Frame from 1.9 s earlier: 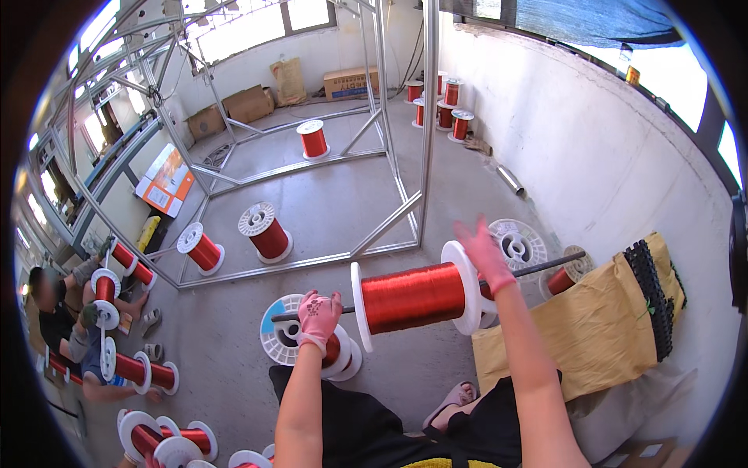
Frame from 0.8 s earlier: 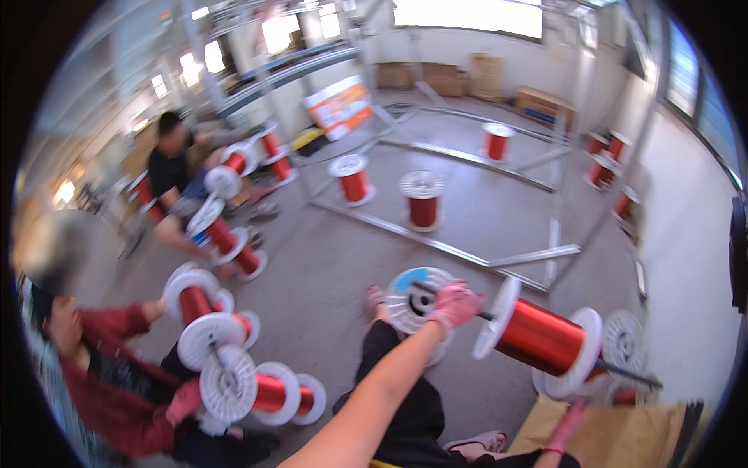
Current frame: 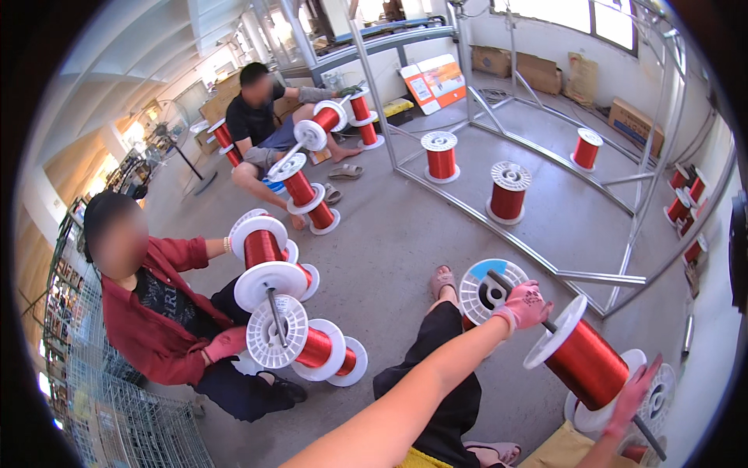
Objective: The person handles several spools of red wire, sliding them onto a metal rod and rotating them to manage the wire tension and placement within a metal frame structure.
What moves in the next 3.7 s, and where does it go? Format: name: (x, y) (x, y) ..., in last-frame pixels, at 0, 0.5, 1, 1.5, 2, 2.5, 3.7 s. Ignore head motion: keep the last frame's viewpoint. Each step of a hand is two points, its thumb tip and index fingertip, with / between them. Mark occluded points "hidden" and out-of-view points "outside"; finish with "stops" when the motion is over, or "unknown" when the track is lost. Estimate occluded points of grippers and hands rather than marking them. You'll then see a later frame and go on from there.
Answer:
dark metal rod: (639, 424) (628, 405) (643, 423) (630, 414) (626, 408) stops
right hand: (636, 373)/(651, 366) (568, 440)/(584, 441) (646, 379)/(663, 370) (617, 374)/(637, 365) (520, 453)/(520, 449) (509, 451)/(511, 444) (568, 438)/(583, 442)

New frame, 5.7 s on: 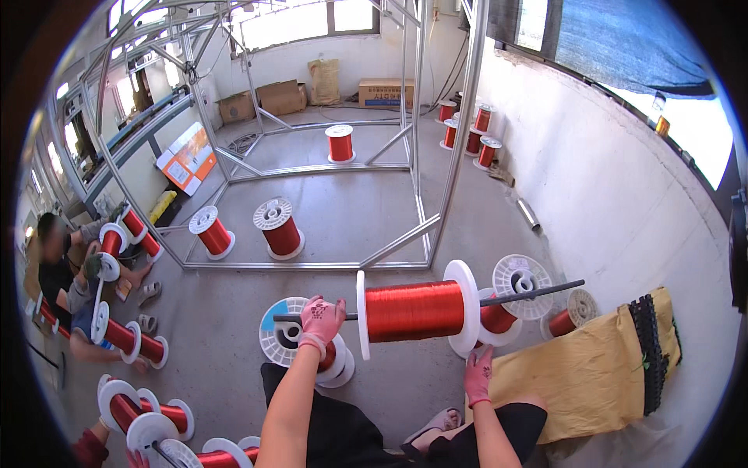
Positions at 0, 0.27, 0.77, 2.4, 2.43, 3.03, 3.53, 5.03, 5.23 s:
right hand: (472, 356)/(489, 347) (463, 372)/(480, 363) (500, 342)/(493, 340) (455, 372)/(434, 370) (464, 348)/(446, 345) (452, 396)/(477, 382) (431, 393)/(445, 382) (433, 393)/(453, 381) (426, 396)/(443, 385)

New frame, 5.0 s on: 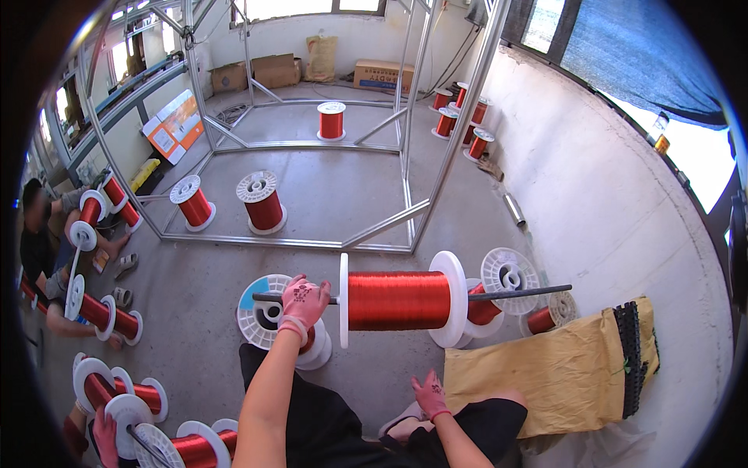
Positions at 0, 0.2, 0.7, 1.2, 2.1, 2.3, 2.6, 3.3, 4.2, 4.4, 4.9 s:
dark metal rod: (483, 296) (483, 295) (499, 295) (482, 297) (502, 296) (490, 296) (489, 297) (475, 297) (495, 297) (494, 299) (477, 300)
right hand: (413, 379)/(433, 369) (408, 382)/(424, 372) (445, 244)/(465, 234) (428, 379)/(451, 369) (449, 285)/(448, 282) (439, 247)/(452, 246) (439, 249)/(447, 252) (420, 368)/(436, 360) (439, 251)/(456, 256) (443, 260)/(455, 260) (416, 379)/(437, 368)

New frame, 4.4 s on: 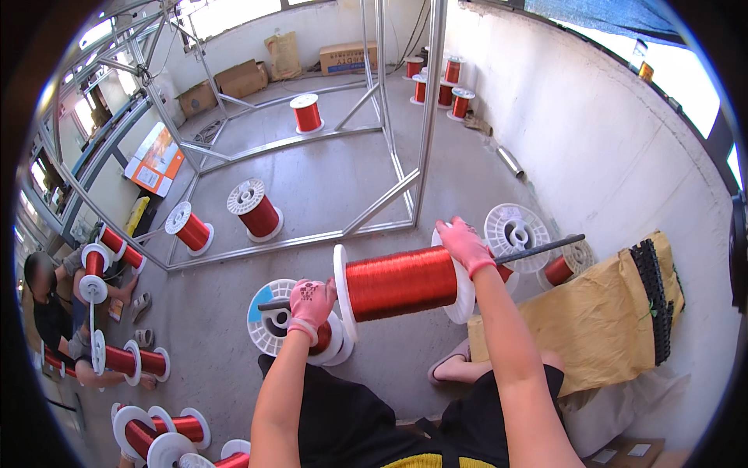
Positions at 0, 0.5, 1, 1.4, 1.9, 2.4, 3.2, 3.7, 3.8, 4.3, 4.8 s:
dark metal rod: (504, 260) (486, 264) (487, 262) (520, 255) (484, 261) (484, 264) (507, 259) (486, 264) (487, 265) (496, 262) (488, 266)
right hand: (441, 229)/(455, 227) (442, 354)/(461, 339) (423, 366)/(435, 355) (444, 222)/(451, 212) (454, 322)/(474, 300) (434, 366)/(454, 347) (430, 226)/(449, 220) (459, 355)/(478, 340) (457, 354)/(475, 338) (473, 348)/(479, 335) (481, 211)/(487, 202)

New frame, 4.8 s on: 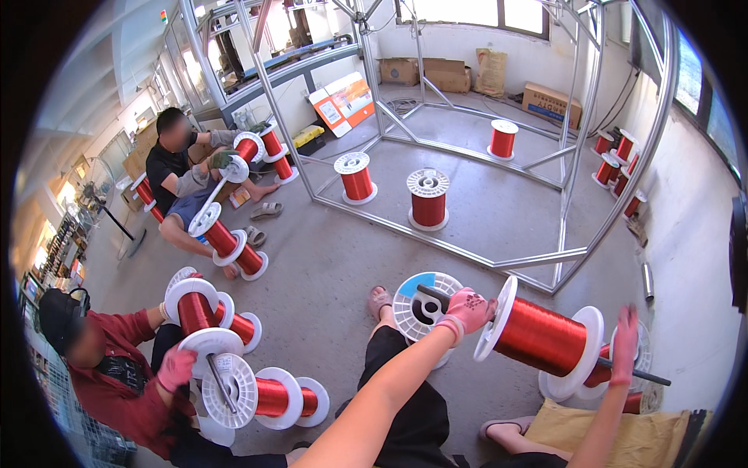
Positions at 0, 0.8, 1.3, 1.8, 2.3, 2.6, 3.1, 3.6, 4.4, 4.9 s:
dark metal rod: (604, 363) (606, 366) (610, 364) (607, 364) (613, 364) (611, 364) (612, 364) (632, 369) (609, 363) (611, 365)
right hand: (624, 314)/(628, 310) (530, 415)/(547, 409) (533, 416)/(545, 408) (621, 304)/(631, 296) (539, 415)/(559, 405) (535, 414)/(553, 407) (543, 419)/(553, 410) (607, 298)/(618, 293) (527, 413)/(544, 406) (604, 382)/(596, 390)

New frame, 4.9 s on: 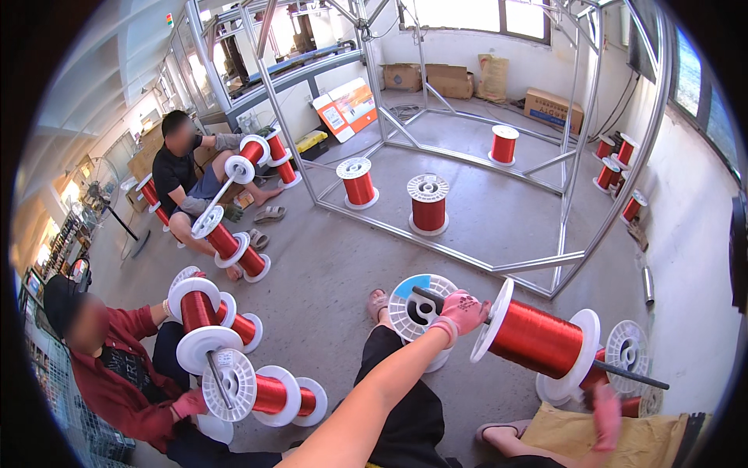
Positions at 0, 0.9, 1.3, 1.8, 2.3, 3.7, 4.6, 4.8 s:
white spool of red wire: (536, 338) (530, 342) (526, 336) (530, 336) (519, 335) (523, 328) (534, 327) (533, 328)
dark metal rod: (607, 367) (599, 367) (594, 361) (613, 369) (588, 362) (587, 350) (617, 355) (611, 353)
left hand: (488, 302)/(470, 315) (481, 304)/(463, 311) (480, 301)/(463, 309) (478, 301)/(463, 309) (475, 299)/(463, 303) (463, 303)/(452, 305) (480, 298)/(465, 306) (482, 299)/(467, 305)
right hand: (599, 384)/(591, 392) (523, 416)/(542, 409) (521, 423)/(537, 417) (601, 296)/(619, 295) (524, 415)/(540, 412) (559, 365)/(580, 362) (607, 311)/(615, 307) (592, 290)/(606, 294)

